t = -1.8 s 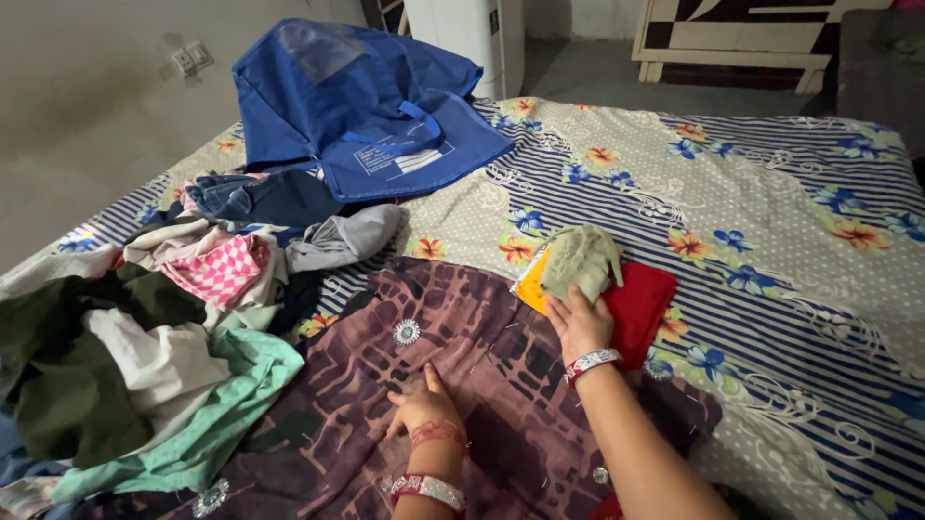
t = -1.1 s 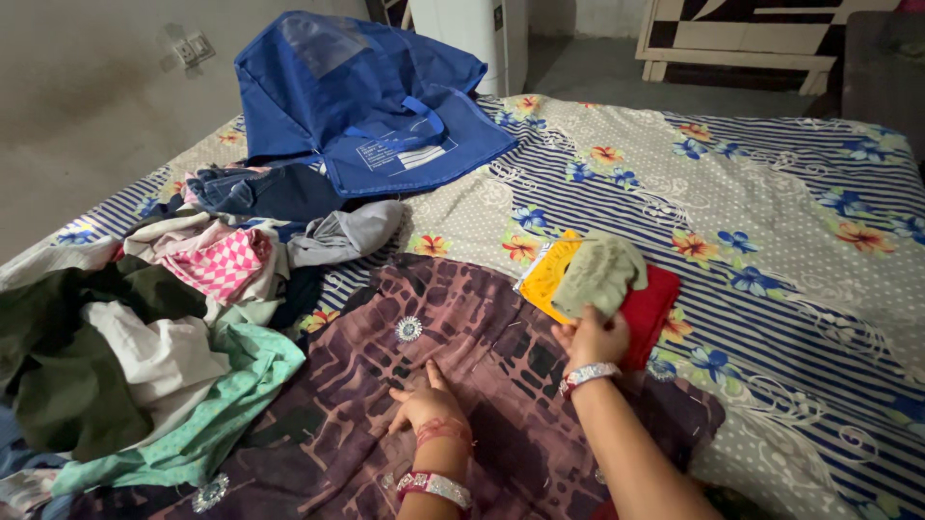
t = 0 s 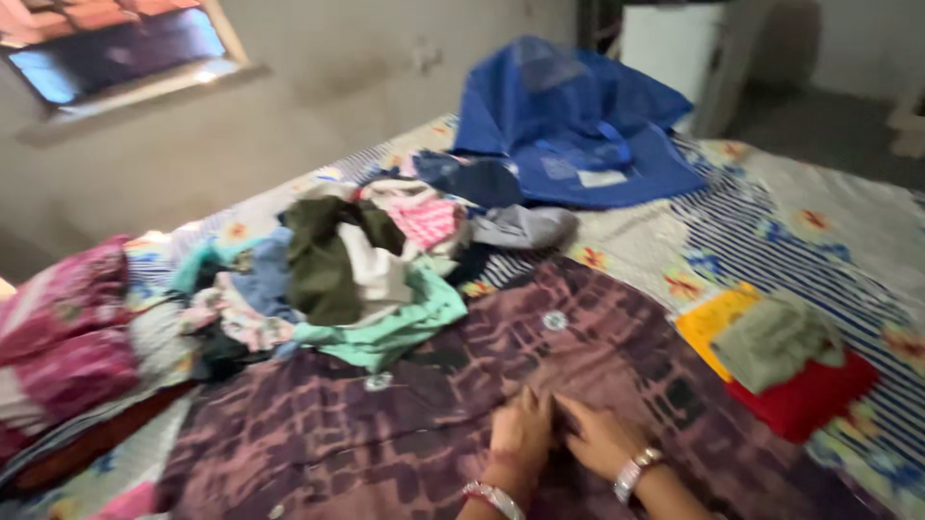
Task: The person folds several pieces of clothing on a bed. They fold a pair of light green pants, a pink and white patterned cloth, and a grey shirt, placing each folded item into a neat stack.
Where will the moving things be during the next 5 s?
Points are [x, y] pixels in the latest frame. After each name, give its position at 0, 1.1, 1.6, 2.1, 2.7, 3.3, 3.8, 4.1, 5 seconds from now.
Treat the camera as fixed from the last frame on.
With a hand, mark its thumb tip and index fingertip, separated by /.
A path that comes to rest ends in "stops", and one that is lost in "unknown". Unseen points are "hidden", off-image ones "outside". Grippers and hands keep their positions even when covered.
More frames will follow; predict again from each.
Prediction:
pink checkered and floral cloth: [426, 221] [426, 221] [416, 233] [369, 362] [424, 413] [500, 420] [537, 406] [544, 414] [531, 384]
left hand: [551, 432]/[543, 391] [325, 356]/[330, 347] [321, 353]/[329, 345] [376, 361]/[381, 362] [321, 383]/[333, 373] [226, 323]/[243, 327] [280, 337]/[269, 323] [320, 337]/[315, 330] [333, 292]/[336, 298]
right hand: [567, 434]/[560, 392] [401, 286]/[406, 274] [414, 254]/[420, 248] [342, 418]/[344, 406] [501, 344]/[486, 346] [681, 239]/[670, 239] [747, 276]/[776, 259] [721, 294]/[748, 286] [673, 262]/[665, 253]

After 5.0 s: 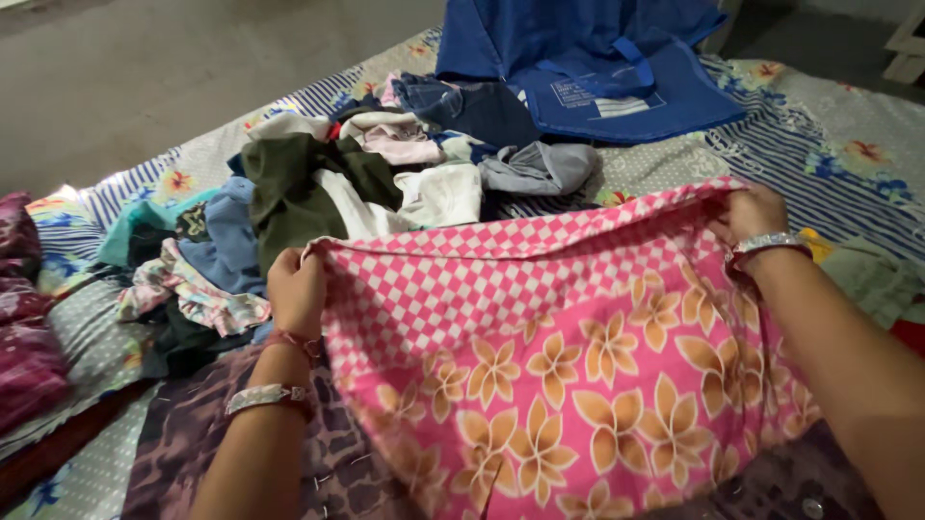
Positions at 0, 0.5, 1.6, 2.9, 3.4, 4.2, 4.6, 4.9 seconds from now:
pink checkered and floral cloth: [564, 347] [588, 419] [544, 439] [561, 511] outside outside outside [548, 488]
left hand: [315, 248]/[319, 256] [312, 330]/[317, 331] [414, 423]/[394, 413] [357, 464]/[363, 419] [353, 421]/[363, 414] [361, 438]/[356, 439] [328, 478]/[322, 444] [389, 488]/[386, 451]
right hand: [731, 197]/[721, 185] [796, 271]/[783, 261] [466, 268]/[445, 244] [358, 405]/[372, 380] [379, 461]/[381, 438] [366, 475]/[369, 438] [389, 432]/[390, 408] [461, 323]/[458, 306]

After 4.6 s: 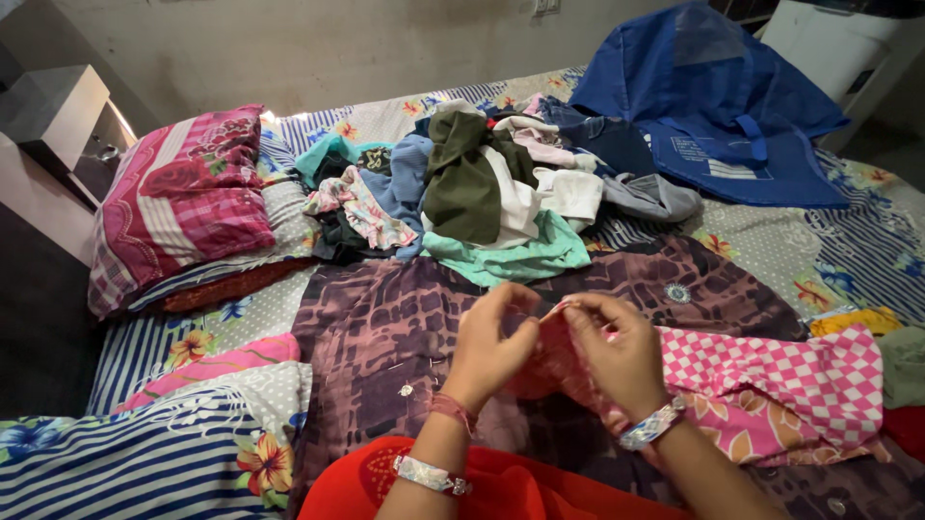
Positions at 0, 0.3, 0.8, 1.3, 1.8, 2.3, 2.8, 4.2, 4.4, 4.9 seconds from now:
pink checkered and floral cloth: [708, 387] [698, 360] [691, 361] [706, 380] [660, 373] [662, 378] [647, 376] [650, 385] [735, 397] [732, 393]
left hand: [535, 321]/[532, 301] [556, 355]/[556, 332] [488, 283]/[475, 275] [528, 303]/[531, 305] [477, 284]/[480, 285] [470, 285]/[473, 289] [441, 284]/[441, 286] [460, 269]/[461, 273] [664, 406]/[651, 364] [648, 389]/[643, 380]
right hand: [573, 312]/[573, 300] [652, 249]/[648, 241] [647, 276]/[644, 263] [564, 347]/[571, 319] [687, 380]/[688, 372] [681, 374]/[680, 365] [710, 404]/[695, 398] [703, 380]/[702, 371] [670, 398]/[663, 382] [665, 396]/[664, 377]

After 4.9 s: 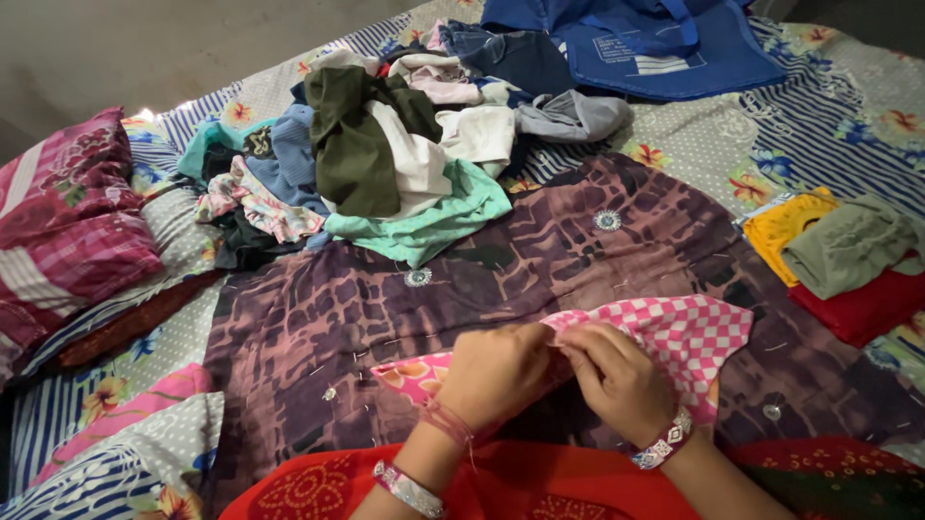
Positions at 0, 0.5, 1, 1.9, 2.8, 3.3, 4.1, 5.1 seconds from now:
pink checkered and floral cloth: [636, 335] [490, 337] [487, 333] [483, 349] [479, 352] [462, 336] [593, 354] [581, 264]
left hand: [549, 349]/[545, 340] [411, 286]/[410, 276] [407, 283]/[408, 274] [387, 286]/[387, 282] [387, 285]/[388, 282] [392, 271]/[398, 270] [272, 279]/[284, 270] [232, 250]/[247, 258]
right hand: [571, 351]/[566, 331] [649, 313]/[649, 296] [592, 322]/[604, 297] [513, 431]/[505, 401] [491, 440]/[516, 416] [567, 363]/[563, 350] [904, 250]/[894, 253] [866, 231]/[854, 238]

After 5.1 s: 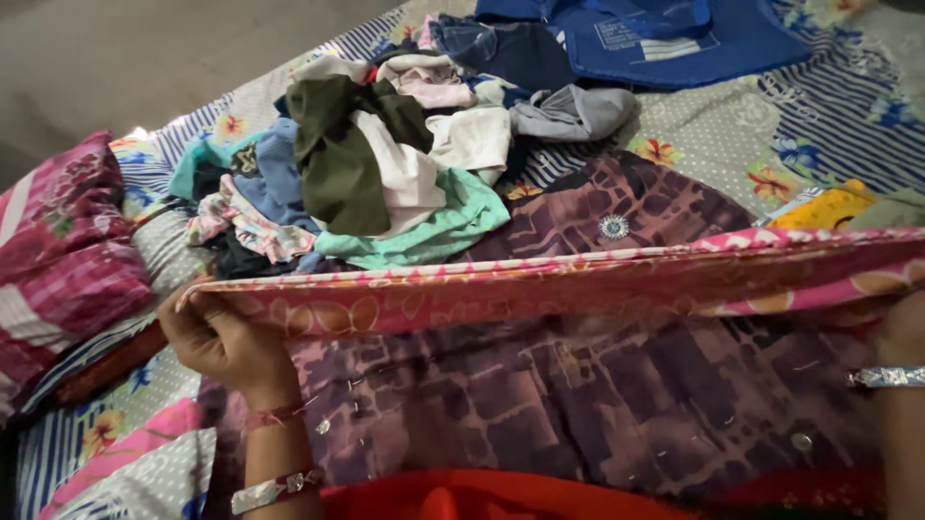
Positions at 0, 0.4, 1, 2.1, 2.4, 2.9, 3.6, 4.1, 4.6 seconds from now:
pink checkered and floral cloth: [571, 286] [534, 359] [542, 342] [539, 354] [539, 354] [539, 360] [565, 371] [583, 355] [583, 352]
left hand: [194, 288]/[212, 295] [178, 280]/[194, 295] [434, 294]/[399, 261] [321, 350]/[277, 338] [333, 367]/[303, 373] [332, 365]/[327, 376] [387, 317]/[388, 308] [517, 391]/[493, 347] [510, 383]/[492, 368]
right hand: [892, 232]/[878, 238] [858, 226]/[852, 233] [625, 290]/[642, 257] [547, 360]/[563, 306] [467, 385]/[482, 331] [470, 395]/[483, 342] [466, 398]/[478, 343] [486, 420]/[482, 362] [552, 378]/[545, 353]

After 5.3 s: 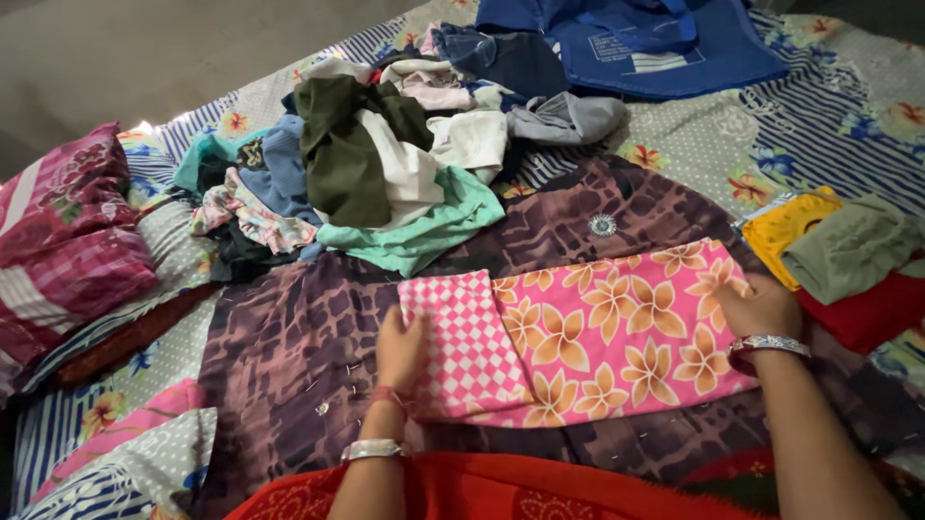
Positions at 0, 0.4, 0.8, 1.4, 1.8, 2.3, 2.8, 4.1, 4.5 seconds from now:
pink checkered and floral cloth: [578, 337] [533, 339] [532, 341] [526, 338] [528, 338] [536, 336] [585, 353] [564, 341] [596, 346]
left hand: [423, 312]/[417, 316] [371, 301]/[331, 291] [470, 346]/[444, 338] [444, 322]/[434, 331] [449, 331]/[437, 333] [432, 304]/[431, 309] [634, 412]/[631, 369] [460, 306]/[464, 300] [478, 311]/[477, 308]
right hand: [712, 286]/[738, 287] [655, 291]/[688, 263] [620, 299]/[649, 263] [653, 258]/[656, 251] [675, 301]/[714, 292] [690, 340]/[717, 308] [634, 319]/[603, 317] [646, 282]/[634, 277] [692, 287]/[689, 280]

